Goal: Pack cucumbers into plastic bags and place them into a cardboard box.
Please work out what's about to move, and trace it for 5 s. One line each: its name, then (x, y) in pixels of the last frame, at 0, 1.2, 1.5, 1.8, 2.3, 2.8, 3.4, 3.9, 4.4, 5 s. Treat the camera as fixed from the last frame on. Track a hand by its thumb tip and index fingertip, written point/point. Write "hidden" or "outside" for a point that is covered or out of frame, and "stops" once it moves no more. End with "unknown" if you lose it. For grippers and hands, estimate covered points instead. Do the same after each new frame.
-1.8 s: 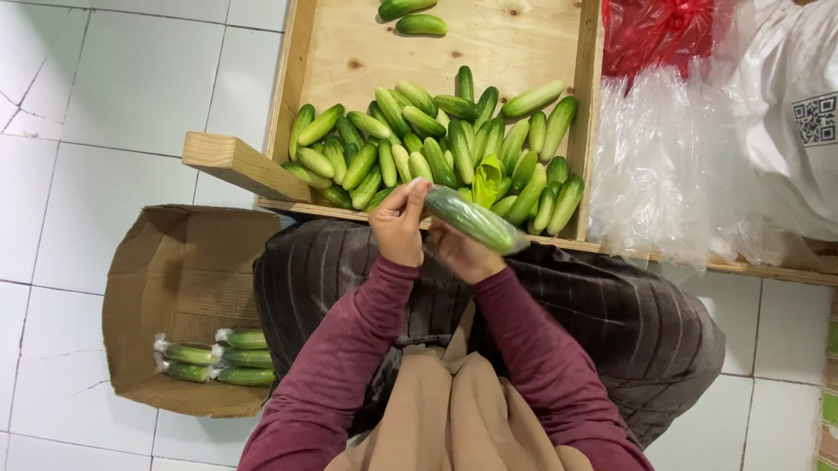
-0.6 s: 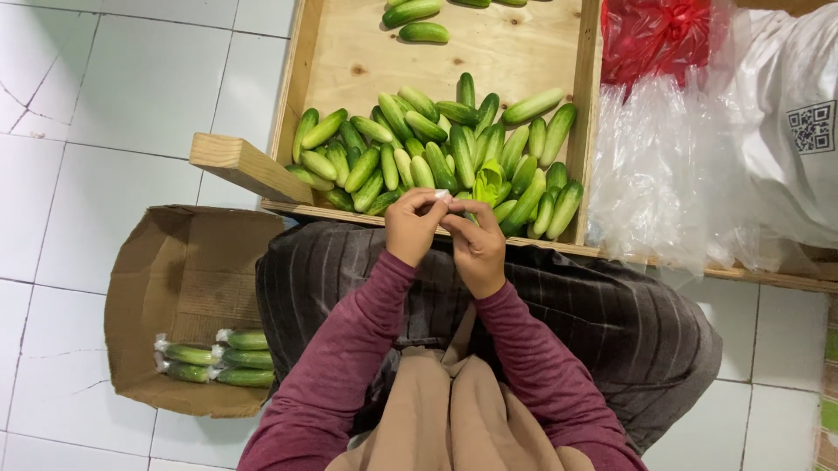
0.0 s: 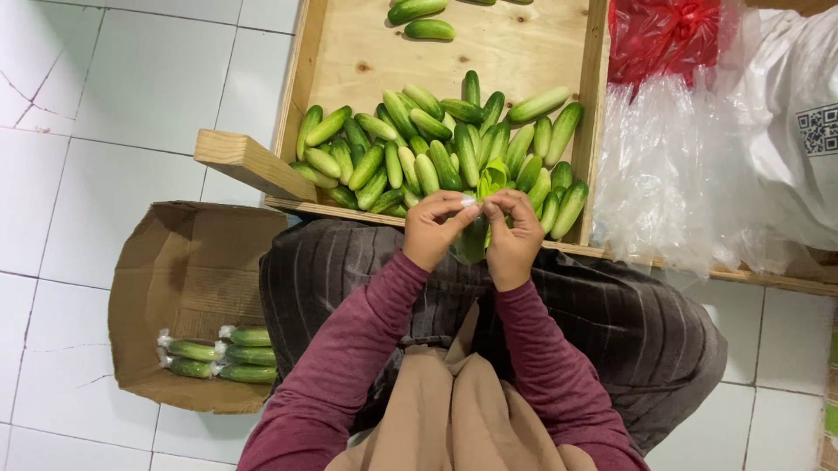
cucumber in clear plastic bag: (471, 239) (467, 239) (453, 242) (461, 242) (471, 243) (482, 247) (483, 252) (475, 236) (359, 261) (170, 342)
left hand: (480, 209)/(474, 202) (466, 212)/(462, 205) (450, 199)/(454, 191) (460, 205)/(461, 197) (472, 213)/(474, 203) (486, 228)/(490, 201) (489, 233)/(489, 206) (466, 206)/(440, 178) (334, 244)/(309, 217) (227, 341)/(225, 334)
right hand: (489, 199)/(487, 199) (470, 211)/(476, 190) (460, 214)/(465, 202) (474, 203)/(472, 191) (482, 200)/(480, 206) (503, 196)/(496, 203) (507, 196)/(500, 206) (504, 192)/(471, 203) (391, 265)/(384, 245) (184, 349)/(204, 330)

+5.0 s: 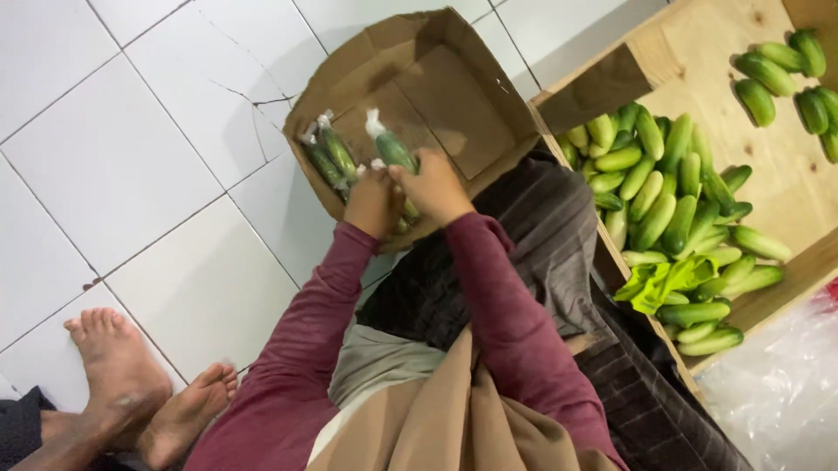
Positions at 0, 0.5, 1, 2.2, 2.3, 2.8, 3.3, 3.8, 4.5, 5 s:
cucumber in clear plastic bag: (395, 156) (399, 163) (397, 174) hidden hidden (421, 186) stops
lime green cloth: (665, 281) (665, 281) (665, 281) (665, 281) (665, 281) (648, 266) (629, 265) (624, 263) (615, 259) (611, 253)
green cucumber with pale end: (636, 178) (636, 178) (636, 178) (636, 178) (636, 178) (636, 178) hidden hidden hidden (644, 207)
left hand: (401, 187)/(397, 178) (401, 215)/(406, 197) (389, 219)/(395, 202) (425, 213)/(424, 180) (442, 205)/(447, 177) (652, 228)/(665, 204) (677, 206)/(683, 197) (657, 183)/(651, 167) (616, 202)/(617, 177) (638, 222)/(632, 201)
right hand: (393, 170)/(408, 166) (399, 173)/(412, 175) (409, 177)/(414, 186) (428, 167)/(435, 147) (476, 191)/(475, 169) (659, 302)/(666, 290) (666, 296)/(704, 293) (648, 289)/(689, 277) (645, 285)/(674, 279) (649, 289)/(653, 284)

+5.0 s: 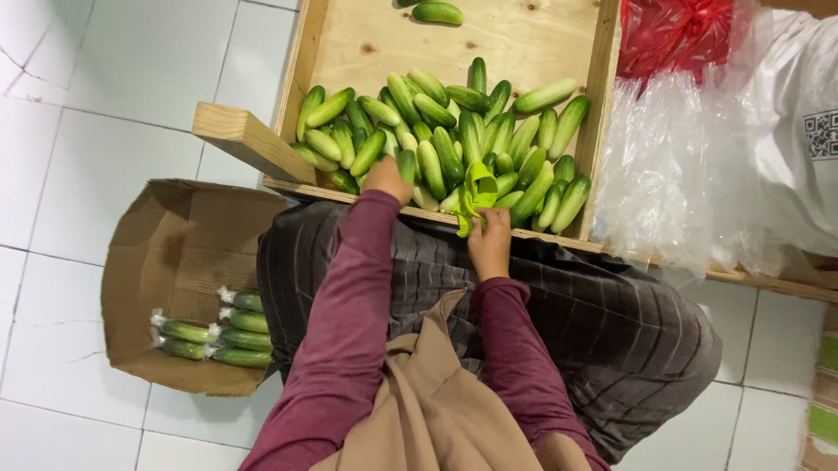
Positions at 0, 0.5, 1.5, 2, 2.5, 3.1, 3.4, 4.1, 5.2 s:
lime green cloth: (474, 195) (492, 205) (526, 210) (483, 216) (499, 211) (491, 219) (526, 223) (489, 223) (514, 219)
green cucumber with pale end: (406, 169) (464, 194) (497, 238) (488, 242) (480, 246) (493, 254) (500, 258) hidden (487, 254)
left hand: (404, 186)/(394, 172) (459, 189)/(465, 172) (503, 217)/(510, 219) (474, 192)/(486, 202) (490, 203)/(500, 220) (486, 208)/(498, 218) (507, 237)/(510, 246) (491, 214)/(497, 212) (497, 217)/(508, 219)
right hand: (477, 217)/(477, 210) (504, 221)/(505, 251) (537, 222)/(560, 197) (479, 236)/(485, 204) (507, 225)/(511, 200) (496, 231)/(497, 207) (539, 223)/(542, 209) (492, 231)/(494, 209) (521, 225)/(527, 205)

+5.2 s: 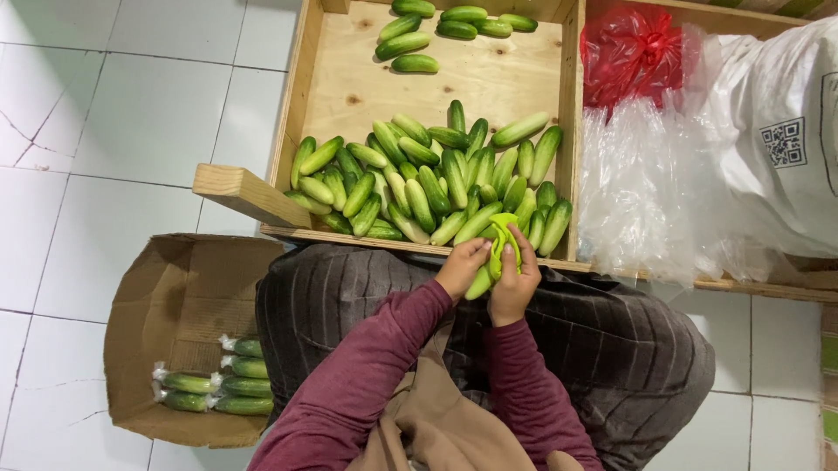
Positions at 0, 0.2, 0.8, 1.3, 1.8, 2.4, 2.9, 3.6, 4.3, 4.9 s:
lime green cloth: (504, 242) (477, 247) (499, 245) (469, 252) (469, 250) (496, 248) (478, 255) (525, 253) (489, 259) (516, 253)
green cucumber with pale end: (482, 279) (481, 279) (478, 281) hidden hidden (474, 282) (461, 284) (492, 250) (467, 236) (485, 283)
left hand: (488, 241)/(498, 243) (469, 232)/(481, 230) (496, 244)/(499, 247) (470, 233)/(477, 232) (464, 230)/(472, 228) (487, 248)/(488, 255) (480, 242)/(482, 237) (501, 267)/(500, 234) (472, 220)/(477, 223) (495, 260)/(507, 259)
right hand: (510, 247)/(514, 228) (478, 256)/(480, 233) (508, 247)/(508, 228) (470, 260)/(465, 240) (474, 258)/(467, 241) (502, 250)/(499, 237) (479, 260)/(477, 248) (539, 239)/(539, 235) (494, 247)/(497, 240) (512, 239)/(513, 234)

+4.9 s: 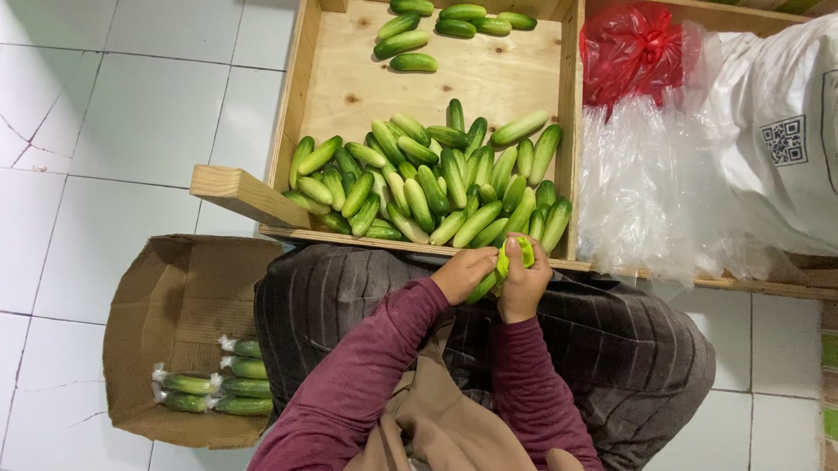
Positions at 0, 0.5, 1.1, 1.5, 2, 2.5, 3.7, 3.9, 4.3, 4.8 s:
lime green cloth: (516, 253) (501, 247) (514, 250) (471, 249) (496, 244) (464, 252) (479, 246) (488, 244) stops
green cucumber with pale end: (484, 283) (481, 271) (489, 279) (462, 232) (471, 265) (457, 229) (470, 236) (469, 259) (470, 267) (467, 268)
left hand: (495, 259)/(506, 258) (489, 241)/(501, 244) (496, 255)/(507, 243) (449, 216)/(462, 217) (476, 235)/(475, 237) (446, 219)/(457, 220) (465, 227)/(470, 230) (470, 228)/(484, 228) (477, 234)/(482, 230) (483, 236)/(495, 223)
right hand: (512, 238)/(513, 233) (501, 243)/(511, 214) (521, 236)/(512, 230) (469, 258)/(473, 227) (496, 253)/(499, 222) (458, 264)/(460, 233) (478, 254)/(480, 226) (489, 250)/(493, 222) (497, 248)/(500, 219) (489, 252)/(497, 224)

